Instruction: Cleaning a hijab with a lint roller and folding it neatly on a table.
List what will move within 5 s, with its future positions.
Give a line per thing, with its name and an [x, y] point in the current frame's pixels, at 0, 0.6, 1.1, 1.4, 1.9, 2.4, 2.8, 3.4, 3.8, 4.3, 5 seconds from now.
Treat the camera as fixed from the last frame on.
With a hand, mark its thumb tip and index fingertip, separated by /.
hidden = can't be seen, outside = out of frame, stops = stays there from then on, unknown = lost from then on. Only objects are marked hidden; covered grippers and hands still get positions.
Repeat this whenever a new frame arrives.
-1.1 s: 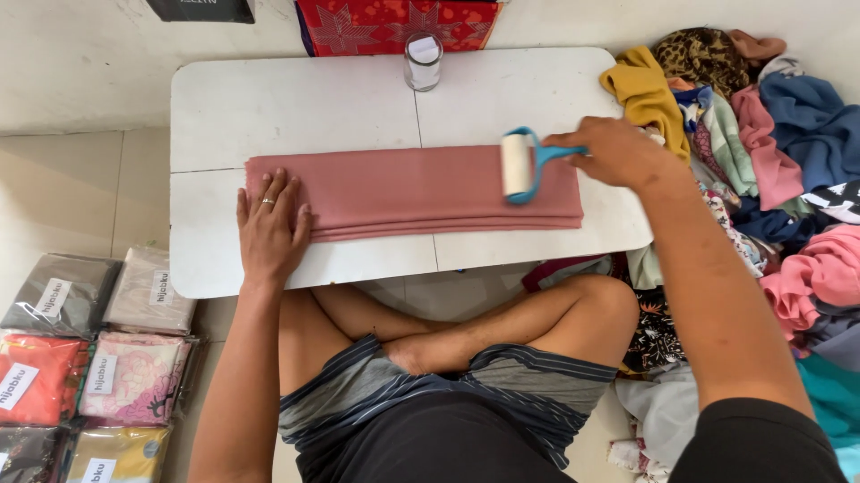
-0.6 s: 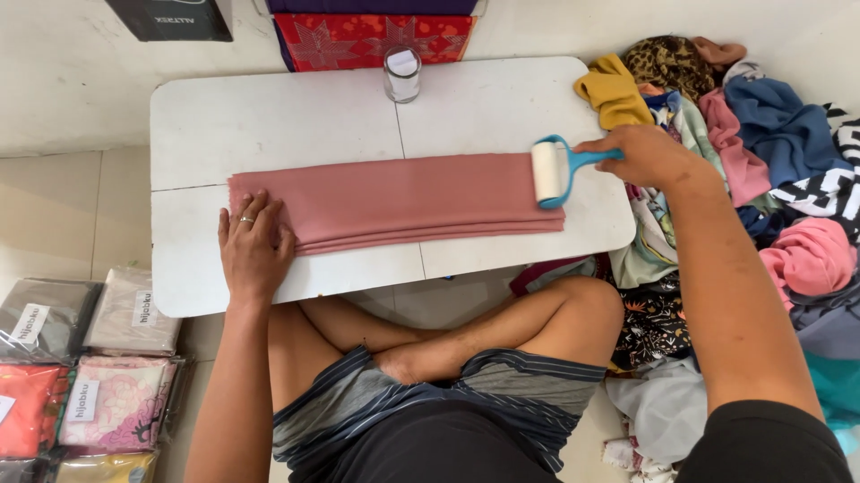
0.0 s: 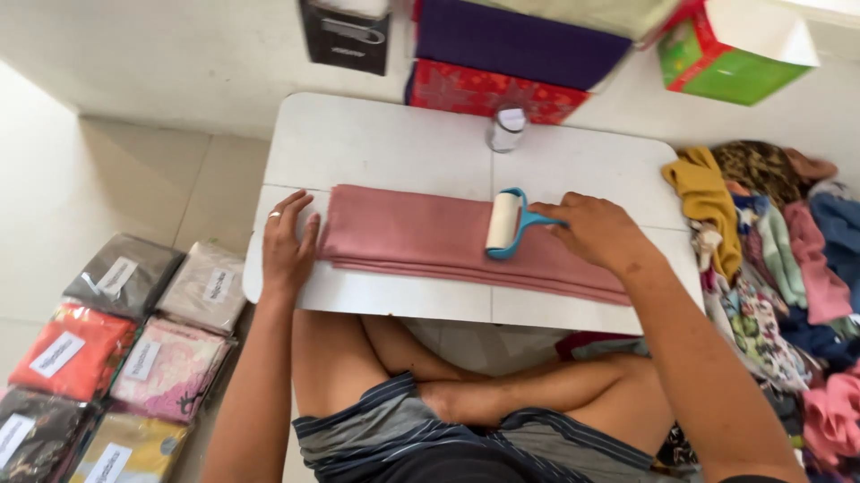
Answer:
blue lint roller: [515, 221] [368, 202] [423, 221] [418, 243] [395, 244] [638, 276] [671, 276] [637, 233] [641, 265] [637, 256] [643, 248]
left hand: [313, 216]/[311, 196] [291, 213]/[293, 189] [312, 221]/[307, 195] [299, 219]/[303, 196] [333, 219]/[348, 196] [403, 242]/[387, 201] [386, 239]/[378, 212] [390, 240]/[377, 209] [384, 237]/[374, 208] stops
right hand: [554, 229]/[531, 212] [400, 197]/[375, 184] [463, 226]/[441, 207] [453, 246]/[431, 230] [428, 249]/[408, 230] [679, 288]/[656, 264] [700, 311]/[696, 277] [642, 258]/[652, 235] [643, 295]/[654, 267] [636, 284]/[648, 261] [647, 279]/[656, 258]

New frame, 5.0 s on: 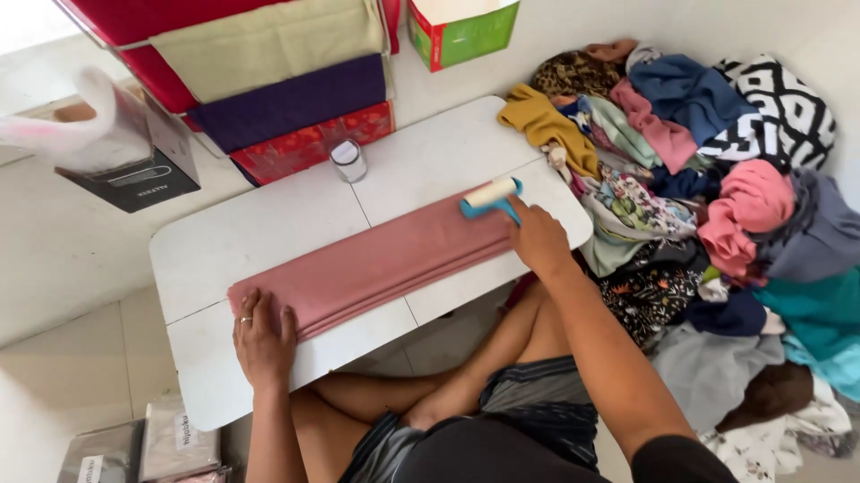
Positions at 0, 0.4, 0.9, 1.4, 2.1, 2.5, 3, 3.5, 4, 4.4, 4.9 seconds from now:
blue lint roller: [494, 200] [522, 255] [398, 271] [491, 255] [459, 250] [454, 216] [292, 283] [252, 307] [252, 337] [356, 286] [522, 214]
left hand: [285, 311]/[267, 296] [284, 314]/[266, 300] [291, 332]/[294, 324] [285, 337]/[289, 329] [280, 327]/[268, 317] [257, 335]/[254, 316] [228, 343]/[229, 325] [221, 344]/[224, 324] [227, 346]/[227, 325] [257, 333]/[258, 324] [262, 332]/[263, 320]
right hand: [509, 223]/[510, 201] [537, 274]/[537, 253] [428, 271]/[412, 255] [526, 256]/[505, 241] [494, 246]/[469, 231] [489, 206]/[466, 196] [315, 270]/[290, 266] [280, 290]/[255, 286] [281, 325]/[255, 319] [385, 278]/[361, 269] [550, 209]/[530, 192]

